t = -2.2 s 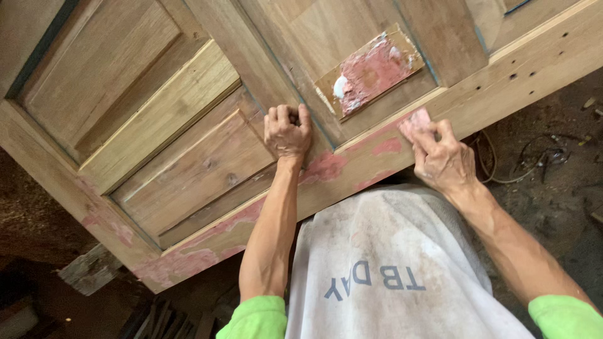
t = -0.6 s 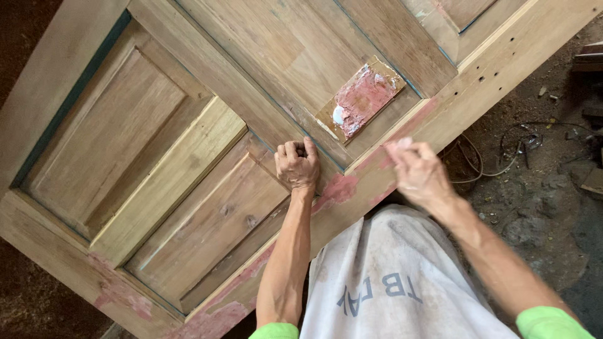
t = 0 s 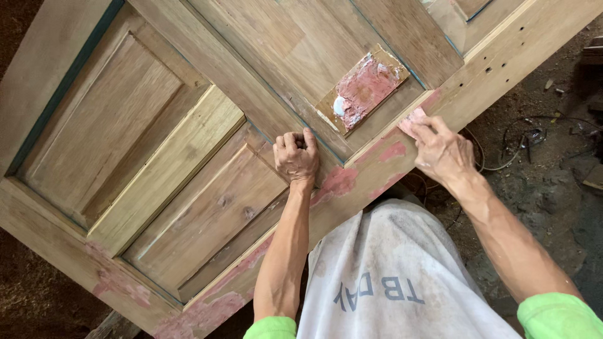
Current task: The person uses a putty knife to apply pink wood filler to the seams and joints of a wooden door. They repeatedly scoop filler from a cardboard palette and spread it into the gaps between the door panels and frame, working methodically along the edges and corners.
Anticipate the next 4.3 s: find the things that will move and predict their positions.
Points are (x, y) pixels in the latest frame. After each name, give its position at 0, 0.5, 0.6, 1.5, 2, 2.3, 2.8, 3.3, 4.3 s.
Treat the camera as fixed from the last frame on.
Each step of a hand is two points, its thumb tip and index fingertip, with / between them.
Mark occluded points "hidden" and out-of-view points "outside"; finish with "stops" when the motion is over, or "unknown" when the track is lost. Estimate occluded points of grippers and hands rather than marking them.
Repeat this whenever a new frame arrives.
putty knife with pink-coated blade: (417, 126) (377, 161) (366, 168) (379, 170) (393, 159) (355, 188) (424, 157) (432, 164) (330, 194)
left hand: (308, 129)/(302, 141) (305, 129)/(302, 140) (306, 129)/(302, 140) (307, 130)/(302, 142) (306, 129)/(302, 141) (307, 131)/(302, 142) (308, 150)/(303, 152) (308, 174)/(303, 172) (288, 215)/(284, 217)
right hand: (421, 140)/(413, 128) (380, 177)/(372, 165) (371, 187)/(361, 174) (381, 178)/(377, 168) (386, 145)/(386, 148) (355, 195)/(351, 181) (422, 165)/(420, 151) (439, 174)/(432, 168) (340, 196)/(329, 193)

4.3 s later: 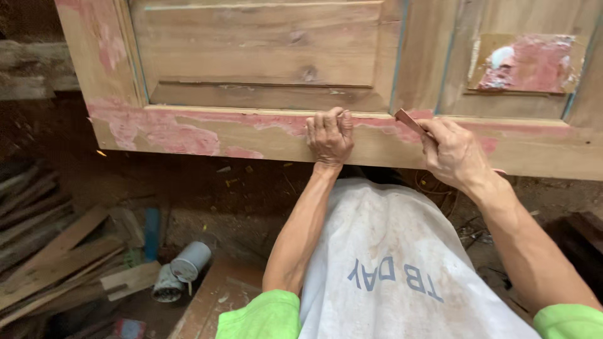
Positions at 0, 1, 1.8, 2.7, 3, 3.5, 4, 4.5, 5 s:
putty knife with pink-coated blade: (417, 126) (399, 117) (417, 124) (508, 185) (500, 187) (417, 141) (417, 130) (407, 137) (417, 138)
left hand: (348, 112)/(340, 110) (349, 109)/(342, 109) (350, 110)/(343, 110) (353, 112)/(344, 113) (354, 112)/(346, 113) (323, 115)/(314, 122) stops
right hand: (424, 136)/(418, 124) (416, 126)/(399, 113) (412, 130)/(404, 121) (490, 198)/(508, 175) (491, 193)/(503, 181) (410, 160)/(413, 141) (407, 147)/(413, 126) (398, 154)/(397, 135) (408, 153)/(412, 139)

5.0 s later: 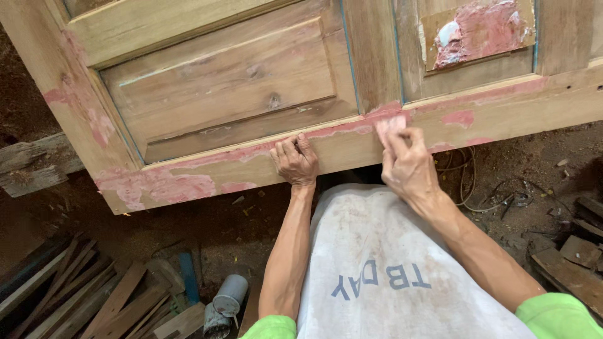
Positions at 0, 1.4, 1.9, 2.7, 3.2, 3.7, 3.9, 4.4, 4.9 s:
putty knife with pink-coated blade: (393, 133) (563, 89) (567, 96) (598, 89) (585, 80) (578, 93) (576, 88) (546, 93) outside
left hand: (302, 133)/(298, 139) (385, 135)/(375, 140) (408, 122)/(399, 131) (412, 123)/(400, 130) (416, 121)/(404, 128) (418, 123)/(407, 130) (415, 125)/(403, 133) (415, 123)/(404, 131) outside
right hand: (388, 149)/(388, 135) (549, 114)/(552, 94) (560, 113)/(556, 103) (591, 105)/(586, 87) (578, 102)/(579, 79) (570, 107)/(571, 98) (562, 107)/(562, 96) (544, 94)/(540, 98) outside

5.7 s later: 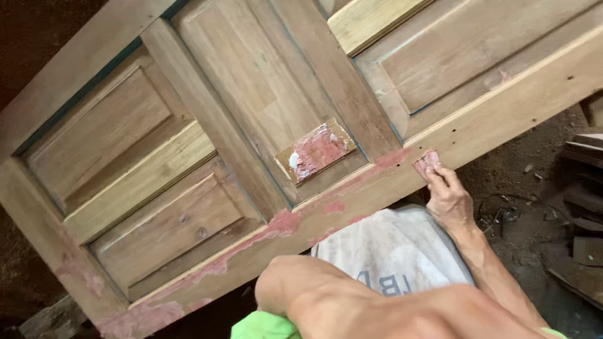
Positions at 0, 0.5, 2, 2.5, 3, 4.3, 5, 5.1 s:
putty knife with pink-coated blade: (430, 167) (426, 171) (440, 159) (435, 164) (431, 167) (406, 166) (403, 179) (429, 160)
cardboard palette with pink filler: (316, 152) (316, 152) (316, 136) (352, 105) (366, 100) (376, 112) stops
left hand: outside (297, 178)/(278, 152) (298, 172)/(277, 141) (336, 144)/(309, 114) (352, 136)/(324, 103) (348, 145)/(334, 107) (352, 144)/(337, 106) (354, 143)/(338, 106)
right hand: (428, 188)/(425, 175) (423, 180)/(426, 175) (444, 170)/(437, 158) (428, 169)/(431, 164) (433, 187)/(425, 169) (411, 185)/(401, 169) (402, 196)/(395, 176) (428, 184)/(416, 159)

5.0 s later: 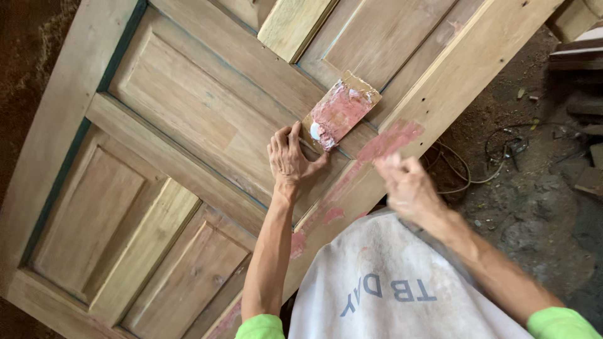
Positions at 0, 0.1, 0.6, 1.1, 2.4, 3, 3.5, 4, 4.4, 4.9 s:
putty knife with pink-coated blade: (390, 167) (409, 141) (412, 149) (431, 155) (448, 116) (434, 119) (424, 133) (393, 90) (399, 111) (400, 67)
cardboard palette with pink filler: (339, 111) (341, 112) (340, 112) (340, 111) (371, 69) (372, 68) (372, 69) (367, 66) (364, 56) (385, 37)
left hand: (326, 151)/(298, 121) (328, 150)/(299, 120) (330, 151)/(299, 121) (330, 150)/(299, 122) (359, 119)/(329, 90) (360, 119)/(328, 88) (361, 118)/(329, 86) (360, 116)/(326, 86) (361, 105)/(322, 84) (375, 91)/(339, 51)
right hand: (395, 183)/(382, 165) (416, 164)/(395, 144) (408, 151)/(411, 138) (437, 181)/(425, 157) (453, 133)/(446, 114) (442, 141)/(432, 126) (423, 136)/(418, 122) (412, 103)/(395, 94) (396, 100)/(387, 96) (419, 80)/(405, 69)

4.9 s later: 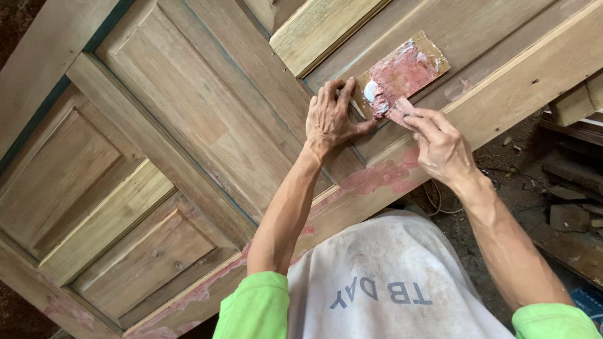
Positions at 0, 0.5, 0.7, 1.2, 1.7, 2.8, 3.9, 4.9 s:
putty knife with pink-coated blade: (404, 113) (419, 101) (444, 130) (429, 170) (401, 176) (390, 184) (416, 197) (440, 174)
right hand: (419, 131)/(408, 116) (430, 126)/(417, 115) (456, 147)/(449, 135) (428, 187)/(428, 174) (392, 188)/(394, 171) (381, 185)/(392, 172) (417, 184)/(418, 170) (429, 182)/(445, 168)

